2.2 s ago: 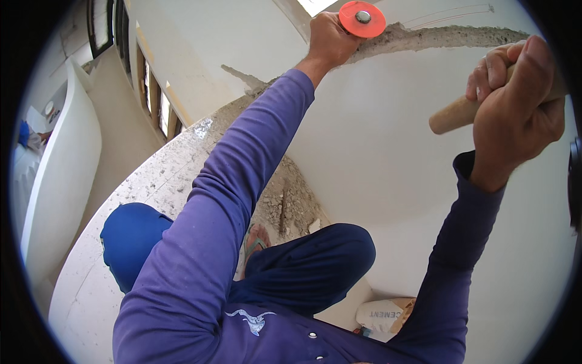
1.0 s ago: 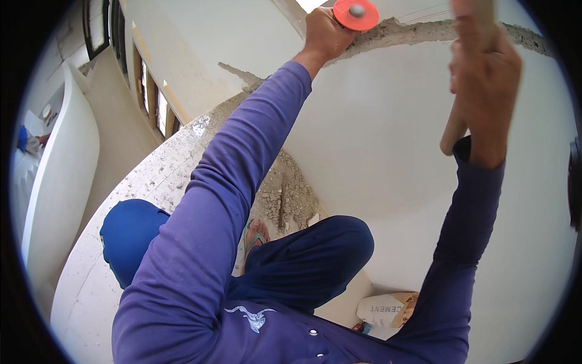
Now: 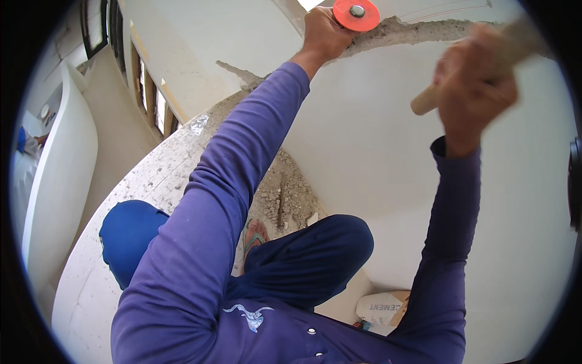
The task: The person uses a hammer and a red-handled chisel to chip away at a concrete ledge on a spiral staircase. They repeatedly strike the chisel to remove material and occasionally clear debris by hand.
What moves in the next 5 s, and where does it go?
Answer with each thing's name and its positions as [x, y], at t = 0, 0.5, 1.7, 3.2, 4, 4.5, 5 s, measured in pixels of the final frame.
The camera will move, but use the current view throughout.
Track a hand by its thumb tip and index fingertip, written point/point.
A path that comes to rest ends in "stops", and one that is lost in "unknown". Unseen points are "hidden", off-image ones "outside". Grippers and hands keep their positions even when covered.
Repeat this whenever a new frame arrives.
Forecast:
red-handled chisel with round guard: [351, 16] [356, 16] [370, 20] [259, 132] [378, 176] [375, 198] [361, 183]
wooden-handled ball-peen hammer: [482, 64] [418, 46] [530, 100] [268, 192] [277, 189] stops
left hand: [376, 23]/[363, 26] [377, 23]/[364, 24] [382, 30]/[368, 26] [267, 125]/[263, 126] [386, 175]/[393, 160] [288, 78]/[288, 78] [296, 76]/[295, 74]
right hand: [443, 34]/[444, 53] [413, 33]/[424, 53] [475, 39]/[465, 56] [267, 200]/[276, 197] [357, 177]/[361, 167] [376, 197]/[342, 205] [360, 178]/[334, 192]

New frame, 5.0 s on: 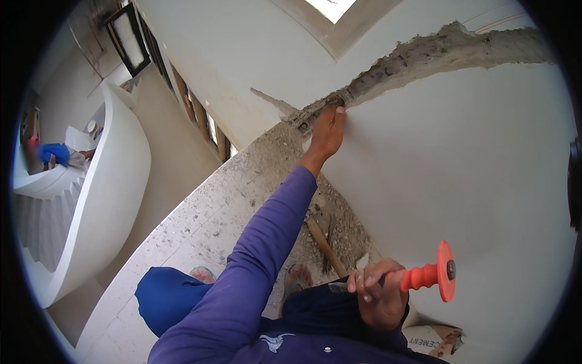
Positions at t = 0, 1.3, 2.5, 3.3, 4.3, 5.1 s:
red-handled chisel with round guard: [405, 280] [377, 251] [348, 263] [425, 228] [412, 53] [392, 60]
wooden-handled ball-peen hammer: [324, 244] [324, 244] [324, 244] hidden [310, 229] [455, 222]
left hand: [340, 107]/[340, 102] [323, 121]/[327, 114] [326, 162]/[320, 155] [439, 238]/[439, 196] [436, 69]/[433, 57] [407, 73]/[411, 59]
right hand: [405, 276]/[371, 286] [381, 248]/[347, 262] [351, 264]/[306, 280] [409, 222]/[406, 214] [309, 244]/[322, 234] [434, 244]/[425, 224]

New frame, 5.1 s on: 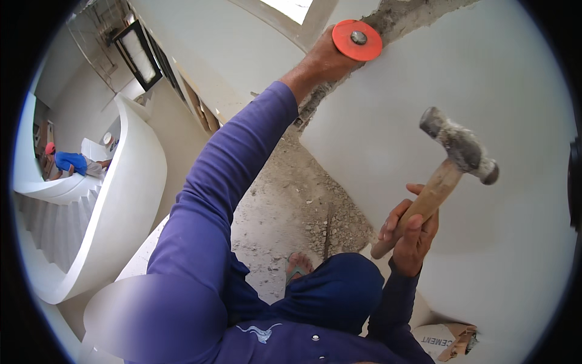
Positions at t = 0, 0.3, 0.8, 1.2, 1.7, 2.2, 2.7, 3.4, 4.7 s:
red-handled chisel with round guard: [351, 45] [350, 52] [346, 54] [348, 49] [353, 49] [344, 30] [328, 50] [332, 52] [354, 46]
wooden-handled ball-peen hammer: [436, 189] [456, 140] [387, 95] [483, 106] [547, 232] [466, 173] [525, 296] [340, 100] outside
left hand: [366, 54]/[368, 41] [367, 57]/[368, 48] [370, 57]/[370, 48] [367, 56]/[367, 47] [367, 56]/[365, 45] [358, 39]/[360, 29] [346, 50]/[348, 42] [355, 55]/[358, 46] [368, 55]/[366, 42]
right hand: [408, 208]/[402, 192] [473, 174]/[440, 149] [384, 108]/[397, 123] [456, 112]/[446, 121] [530, 142]/[498, 127] [432, 174]/[410, 192] [465, 208]/[443, 184] [377, 103]/[400, 120] unknown

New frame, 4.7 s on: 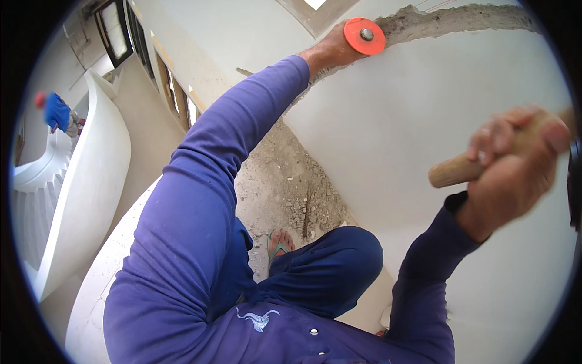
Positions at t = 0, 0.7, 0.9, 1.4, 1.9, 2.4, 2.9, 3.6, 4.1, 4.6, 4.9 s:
red-handled chisel with round guard: [359, 39] [365, 40] [358, 40] [349, 45] [342, 29] [339, 36] [335, 43] [341, 46] [337, 40] [345, 34] [344, 35]
wooden-handled ball-peen hammer: [527, 141] [509, 143] [406, 82] [387, 79] [422, 127] [416, 121] [383, 82] [525, 150] [412, 109] [412, 125] [413, 120]
left hand: [371, 49]/[370, 38] [377, 51]/[378, 37] [372, 50]/[372, 37] [372, 51]/[372, 43] [355, 38]/[355, 32] [351, 44]/[357, 34] [353, 52]/[356, 42] [353, 55]/[355, 43] [353, 42]/[354, 38] [361, 44]/[365, 38] [364, 42]/[365, 35]
right hand: [535, 118]/[501, 115] [484, 120]/[457, 118] [407, 86]/[409, 113] [377, 88]/[384, 114] [410, 141]/[387, 161] [410, 139]/[387, 158] [376, 96]/[386, 116] [489, 119]/[460, 131] [397, 120]/[388, 139] [404, 140]/[389, 152] [406, 137]/[390, 150]

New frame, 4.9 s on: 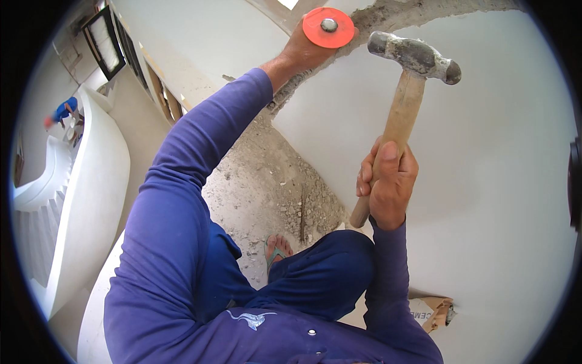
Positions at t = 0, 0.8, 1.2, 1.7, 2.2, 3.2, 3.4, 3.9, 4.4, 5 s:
red-handled chisel with round guard: [325, 33] [335, 30] [328, 32] [327, 36] [326, 37] [312, 44] [310, 43] [324, 39] [330, 42] [346, 37]
wooden-handled ball-peen hammer: [400, 120] [549, 172] [448, 59] [373, 74] [415, 129] [362, 89] [407, 69] [487, 91] [526, 130] [506, 119]
left hand: [346, 37]/[347, 29] [353, 34]/[352, 26] [346, 36]/[345, 29] [348, 38]/[351, 32] [343, 44]/[346, 33] [337, 48]/[339, 38] [334, 47]/[337, 36] [339, 43]/[342, 32] [343, 48]/[346, 34] [358, 43]/[357, 32]

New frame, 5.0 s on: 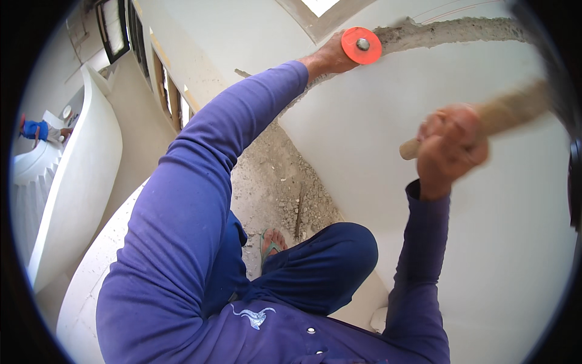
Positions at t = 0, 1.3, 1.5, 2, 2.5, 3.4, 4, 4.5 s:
red-handled chisel with round guard: [356, 48] [353, 44] [359, 45] [363, 46] [349, 46] [335, 49] [332, 37] [335, 38]
wooden-handled ball-peen hammer: [486, 118] [482, 101] [493, 119] [403, 87] [404, 80] [393, 101] [414, 161] [402, 155]
left hand: [366, 55]/[366, 45] [361, 51]/[362, 40] [365, 52]/[366, 43] [372, 52]/[369, 43] [362, 52]/[360, 42] [359, 54]/[353, 50] [346, 47]/[347, 42] [351, 45]/[355, 41]
right hand: [445, 96]/[435, 107] [483, 77]/[457, 111] [463, 90]/[445, 103] [405, 83]/[408, 108] [395, 74]/[401, 100] [386, 105]/[388, 130] [401, 169]/[378, 178] [388, 169]/[370, 179]

